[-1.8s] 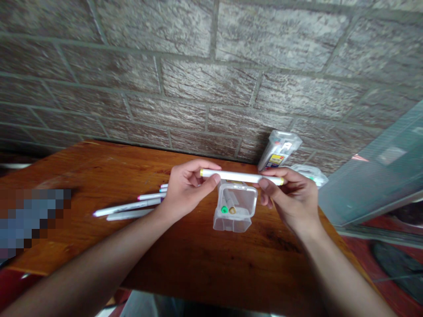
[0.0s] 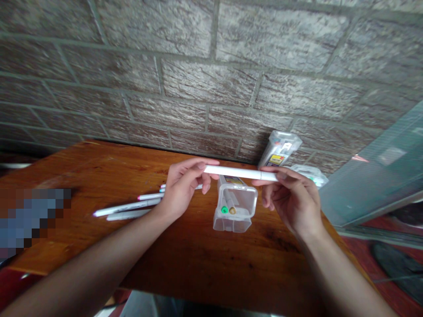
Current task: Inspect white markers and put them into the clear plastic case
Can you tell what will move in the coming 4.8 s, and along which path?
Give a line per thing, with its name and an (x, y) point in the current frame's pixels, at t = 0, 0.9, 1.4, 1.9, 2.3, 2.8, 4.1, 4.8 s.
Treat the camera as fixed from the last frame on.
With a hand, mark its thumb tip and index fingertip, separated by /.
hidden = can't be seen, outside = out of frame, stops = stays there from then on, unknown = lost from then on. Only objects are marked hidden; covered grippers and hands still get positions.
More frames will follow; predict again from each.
left hand: (210, 165)/(219, 163) (204, 164)/(218, 160) (205, 163)/(216, 160) (214, 167)/(218, 162) (225, 175)/(222, 170) (225, 175)/(222, 168) (217, 169)/(220, 165) (207, 164)/(217, 160)
right hand: (274, 174)/(263, 168) (277, 172)/(262, 166) (279, 171)/(264, 166) (270, 172)/(262, 167) (258, 179)/(260, 172) (261, 177)/(260, 174) (266, 174)/(261, 173) (274, 171)/(264, 168)

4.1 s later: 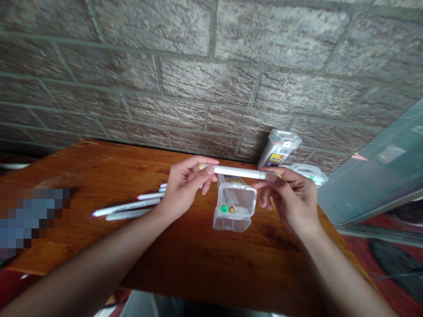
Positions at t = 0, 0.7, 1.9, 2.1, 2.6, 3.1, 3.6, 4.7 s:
left hand: (217, 169)/(219, 164) (206, 163)/(216, 159) (203, 163)/(216, 158) (205, 160)/(216, 157) (216, 166)/(218, 160) (222, 171)/(220, 167) (225, 174)/(220, 169) (224, 175)/(219, 170)
right hand: (265, 173)/(261, 172) (274, 170)/(263, 167) (278, 169)/(263, 165) (277, 166)/(262, 163) (271, 168)/(262, 169) (260, 175)/(262, 168) (260, 177)/(261, 175) (257, 179)/(261, 173)

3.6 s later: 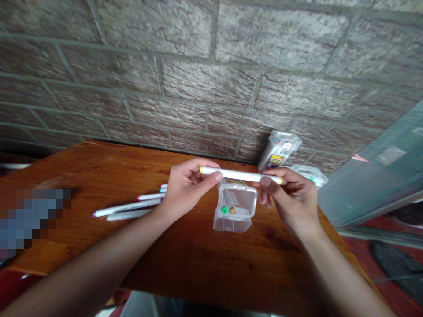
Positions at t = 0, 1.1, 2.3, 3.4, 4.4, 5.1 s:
left hand: (226, 175)/(220, 170) (224, 176)/(220, 171) (214, 164)/(219, 162) (209, 160)/(216, 157) (205, 159)/(217, 155) (209, 162)/(218, 158)
right hand: (261, 178)/(261, 176) (257, 180)/(261, 174) (271, 170)/(262, 166) (276, 169)/(265, 165) (280, 169)/(266, 165) (280, 168)/(267, 165)

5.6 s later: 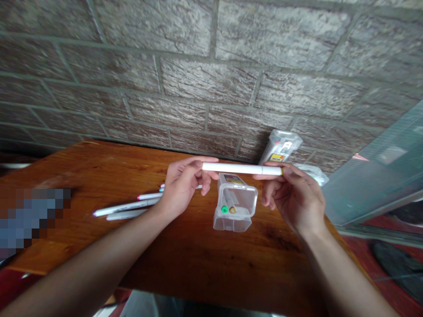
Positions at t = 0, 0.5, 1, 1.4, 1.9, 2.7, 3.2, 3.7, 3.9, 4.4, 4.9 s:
left hand: (208, 163)/(218, 159) (209, 162)/(217, 160) (219, 168)/(220, 162) (223, 173)/(222, 170) (227, 176)/(221, 173) (223, 173)/(221, 170) (221, 174)/(220, 170) (226, 179)/(222, 172) (222, 176)/(221, 171) stops
right hand: (280, 168)/(267, 165) (280, 167)/(266, 165) (280, 168)/(267, 169) (262, 176)/(266, 172) (260, 177)/(263, 175) (265, 176)/(263, 174) (264, 177)/(264, 174) (262, 177)/(264, 173) (263, 177)/(265, 174) (259, 178)/(263, 174) (259, 178)/(264, 174)

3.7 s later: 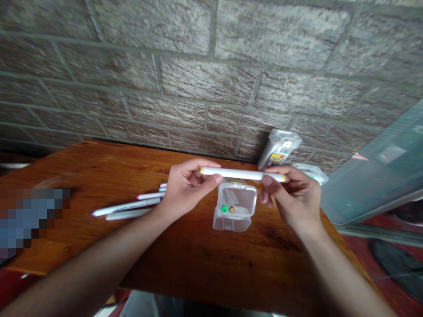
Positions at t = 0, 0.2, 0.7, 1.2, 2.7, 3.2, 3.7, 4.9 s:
white marker with yellow ends: (243, 174) (243, 174) (243, 175) (243, 174) (241, 166) stops
left hand: (225, 178)/(222, 172) (222, 176)/(221, 171) (222, 175)/(221, 169) (222, 174)/(220, 170) (209, 161)/(215, 155) (208, 161)/(216, 154) (206, 160)/(216, 153) (204, 158)/(215, 153)
right hand: (261, 177)/(264, 173) (263, 176)/(265, 174) (259, 178)/(263, 174) (259, 178)/(263, 174) (276, 168)/(266, 164) (277, 167)/(267, 163) (279, 168)/(268, 162) (281, 169)/(268, 162)

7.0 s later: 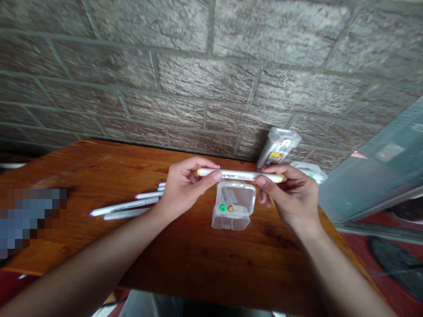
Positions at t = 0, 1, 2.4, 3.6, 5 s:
white marker with yellow ends: (240, 175) (240, 176) (240, 170) (242, 173) (239, 163)
left hand: (224, 173)/(220, 172) (222, 174)/(220, 173) (222, 173)/(219, 163) (222, 172)/(220, 168) (207, 159)/(213, 154)
right hand: (256, 178)/(262, 174) (259, 174)/(260, 172) (257, 178)/(259, 166) (260, 173)/(260, 168) (276, 164)/(268, 161)

